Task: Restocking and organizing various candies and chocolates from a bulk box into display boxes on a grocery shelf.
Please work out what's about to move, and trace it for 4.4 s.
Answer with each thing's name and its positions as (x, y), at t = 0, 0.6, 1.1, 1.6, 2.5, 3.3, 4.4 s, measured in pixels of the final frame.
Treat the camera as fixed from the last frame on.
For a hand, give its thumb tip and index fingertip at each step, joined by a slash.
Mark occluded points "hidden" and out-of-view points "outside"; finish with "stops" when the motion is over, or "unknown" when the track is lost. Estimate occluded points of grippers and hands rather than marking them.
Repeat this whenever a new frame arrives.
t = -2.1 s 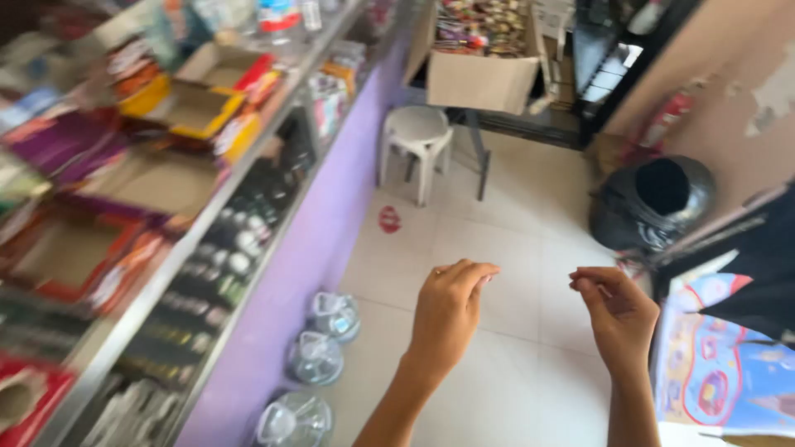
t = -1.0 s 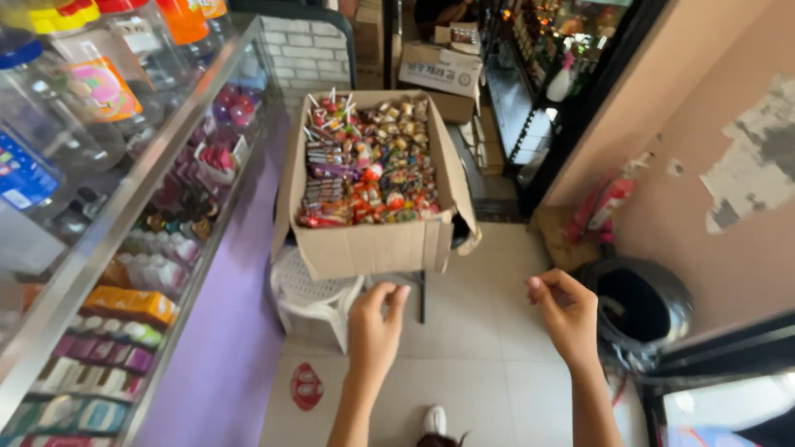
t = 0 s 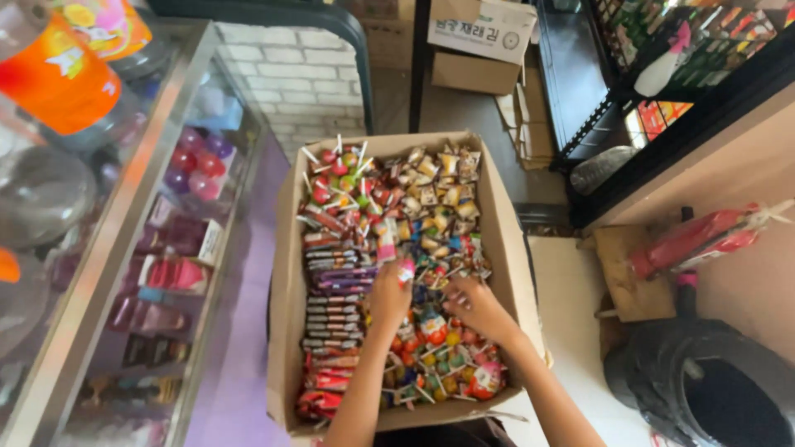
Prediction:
pink Kinder Joy egg: (405, 269) (387, 292) (416, 283) (432, 287) (471, 296) outside hidden
blue Kinder Joy egg: (432, 328) (428, 325) (440, 269) (445, 285) (456, 319) outside hidden
pink Kinder Joy egg: (484, 380) (484, 380) (484, 380) (484, 380) (538, 267) outside hidden
left hand: (410, 279)/(401, 259) (390, 278)/(384, 273) (412, 263)/(422, 257) (432, 274)/(445, 271) (452, 310)/(447, 290) outside unknown
right hand: (447, 305)/(448, 294) (431, 348)/(432, 312) (437, 293)/(439, 249) (481, 358)/(478, 342) (542, 295)/(531, 240) outside unknown

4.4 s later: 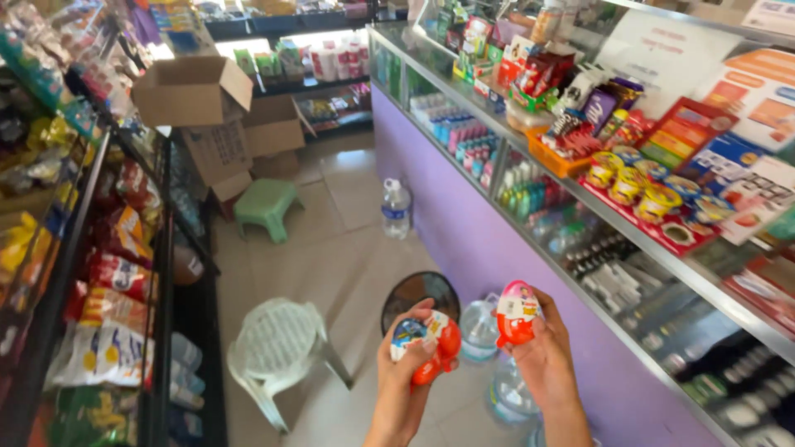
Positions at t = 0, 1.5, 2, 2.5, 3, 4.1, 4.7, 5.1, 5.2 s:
pink Kinder Joy egg: (443, 337) (466, 54) (481, 49) (484, 51) hidden hidden hidden (506, 57) (505, 53)
blue Kinder Joy egg: (415, 348) (454, 41) (472, 33) (476, 35) (484, 39) (499, 49) (514, 60) (513, 62) (510, 56)
pink Kinder Joy egg: (517, 314) (493, 64) (508, 63) (501, 70) (501, 58) hidden hidden hidden hidden
left hand: (426, 345)/(428, 319) (462, 48)/(467, 48) (480, 41)/(485, 44) (483, 44)/(489, 47) (491, 51)/(504, 49) (507, 49)/(516, 56) (511, 60)/(516, 60) (509, 54)/(514, 52) (509, 50)/(513, 48)
right hand: (538, 318)/(523, 288) (497, 66)/(505, 64) (505, 70)/(518, 63) (500, 80)/(509, 68) (497, 67)/(511, 57) (510, 61)/(523, 58) (515, 79)/(526, 68) (512, 80)/(527, 72) (509, 76)/(524, 66)

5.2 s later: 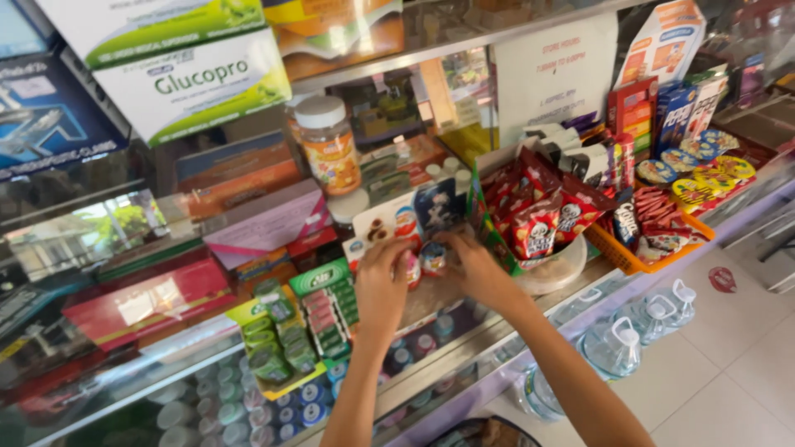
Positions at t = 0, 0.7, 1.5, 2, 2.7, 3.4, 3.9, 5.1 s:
blue Kinder Joy egg: (434, 257) (488, 248) hidden hidden hidden hidden hidden hidden
left hand: (408, 254)/(409, 244) (723, 281)/(703, 291) outside outside outside outside outside outside
right hand: (440, 274)/(437, 238) outside outside outside outside outside outside outside

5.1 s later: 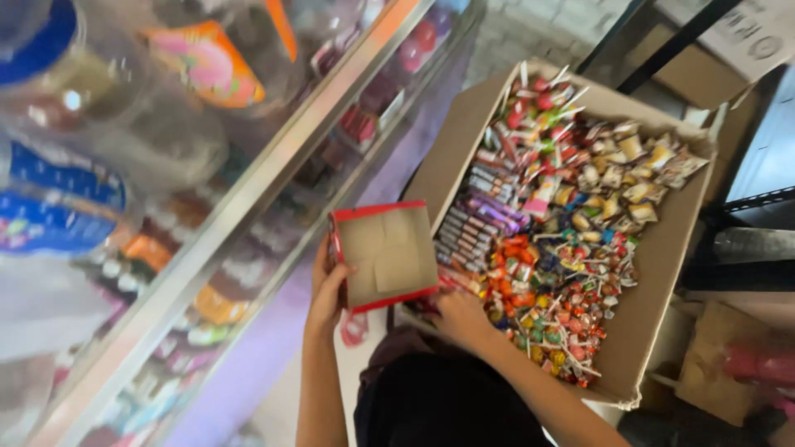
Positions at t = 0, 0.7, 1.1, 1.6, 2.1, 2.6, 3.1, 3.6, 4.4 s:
red cardboard display box: (385, 255) (374, 272) (415, 268) (440, 283) (443, 276) (420, 265) (385, 250) (379, 283) (415, 296)
red-wrapped chocolate bar: hidden (446, 280) (479, 273) (429, 249) (427, 238) (406, 225) (369, 214) (366, 243) (382, 254)
red-wrapped chocolate bar: hidden hidden hidden hidden hidden hidden (460, 282) (470, 260) (425, 253)
left hand: (351, 272)/(335, 230) (336, 287)/(308, 237) (373, 272)/(362, 223) (399, 277)/(382, 229) (398, 286)/(397, 231) (386, 235)/(386, 224) (343, 228)/(338, 220) (341, 258)/(338, 246) (375, 263)/(376, 249)
right hand: (426, 318)/(433, 308) (445, 318)/(454, 311) (497, 278)/(480, 257) (448, 263)/(431, 239) (449, 239)/(444, 210) (428, 230)/(423, 216) (432, 310)/(428, 290) (464, 256)/(458, 242) (414, 266)/(406, 258)

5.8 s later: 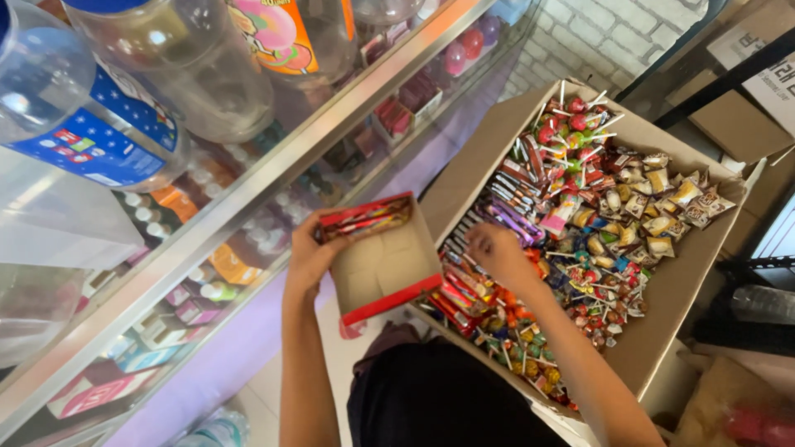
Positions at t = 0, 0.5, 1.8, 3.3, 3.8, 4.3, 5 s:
red cardboard display box: (379, 258) (386, 258) (433, 278) (387, 255) (402, 270) (428, 273) (405, 271)
red-wrapped chocolate bar: (364, 217) (370, 215) hidden (368, 213) (390, 225) (419, 224) (384, 224)
red-wrapped chocolate bar: (369, 227) (374, 226) hidden (371, 222) (393, 233) (420, 233) (386, 236)
red-wrapped chocolate bar: hidden hidden (422, 242) (377, 231) (396, 243) (405, 241) (388, 246)
red-wrapped chocolate bar: hidden hidden hidden (448, 288) (483, 204) (407, 269) (395, 257)
left hand: (351, 243)/(347, 215) (353, 241)/(347, 214) (406, 245)/(407, 228) (361, 247)/(348, 212) (377, 257)/(371, 217) (400, 256)/(400, 213) (374, 271)/(371, 223)
right hand: (469, 246)/(472, 243) (436, 303)/(437, 269) (433, 256)/(428, 238) (448, 288)/(454, 272) (484, 210)/(485, 201) (422, 281)/(411, 266) (419, 247)/(427, 234)

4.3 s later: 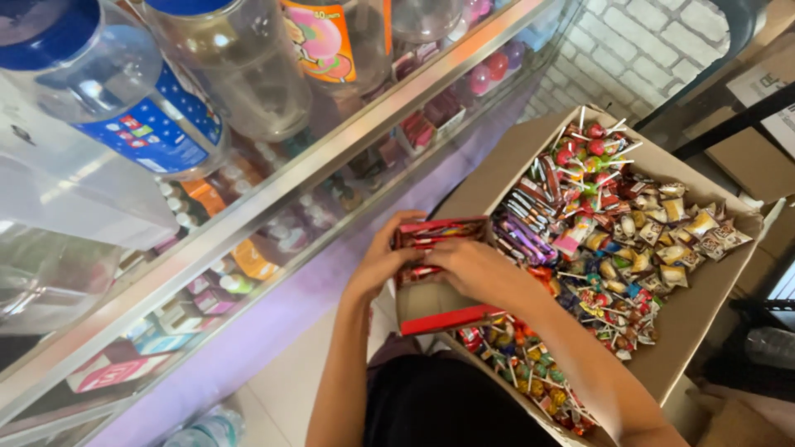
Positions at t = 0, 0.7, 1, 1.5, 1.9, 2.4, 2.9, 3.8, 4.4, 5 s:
red cardboard display box: (445, 277) (422, 273) (383, 279) (399, 276) (411, 274) (433, 276) (437, 267) (383, 253) (397, 254) (423, 263)
red-wrapped chocolate bar: (440, 228) (406, 226) (370, 236) (387, 232) (401, 229) (426, 226) (422, 219) (367, 212) (384, 212) (417, 217)
red-wrapped chocolate bar: (440, 237) (407, 237) (372, 246) (390, 243) (403, 240) (427, 236) (416, 233) (372, 223) (386, 223) (418, 227)
red-wrapped chocolate bar: (425, 245) (408, 247) (376, 255) (393, 251) (406, 249) (420, 245) (415, 243) (375, 232) (389, 233) (419, 236)
red-wrapped chocolate bar: (426, 271) (415, 258) (381, 265) (398, 261) (410, 260) (415, 256) (416, 254) (379, 242) (392, 243) (413, 247)
red-wrapped chocolate bar: (481, 294) (481, 294) (481, 294) (462, 290) (505, 206) (407, 276) (422, 267) (382, 249) (396, 250) (406, 260)
red-wrapped chocolate bar: (470, 337) (470, 337) (470, 337) (470, 337) (470, 337) (470, 337) (470, 337) (464, 324) (486, 279) (409, 279)
left hand: (419, 258)/(422, 216) (393, 270)/(393, 225) (357, 276)/(354, 234) (372, 273)/(370, 228) (383, 265)/(386, 224) (406, 261)/(411, 222) (414, 278)/(404, 205) (349, 263)/(331, 199) (361, 263)/(350, 199) (389, 264)/(387, 198)
right hand: (440, 284)/(430, 268) (440, 250)/(448, 238) (469, 269)/(472, 262) (463, 305)/(462, 286) (505, 222)/(512, 204) (433, 286)/(425, 268) (438, 277)/(439, 260) (443, 300)/(449, 297) (487, 261)/(481, 256) (428, 286)/(415, 272)

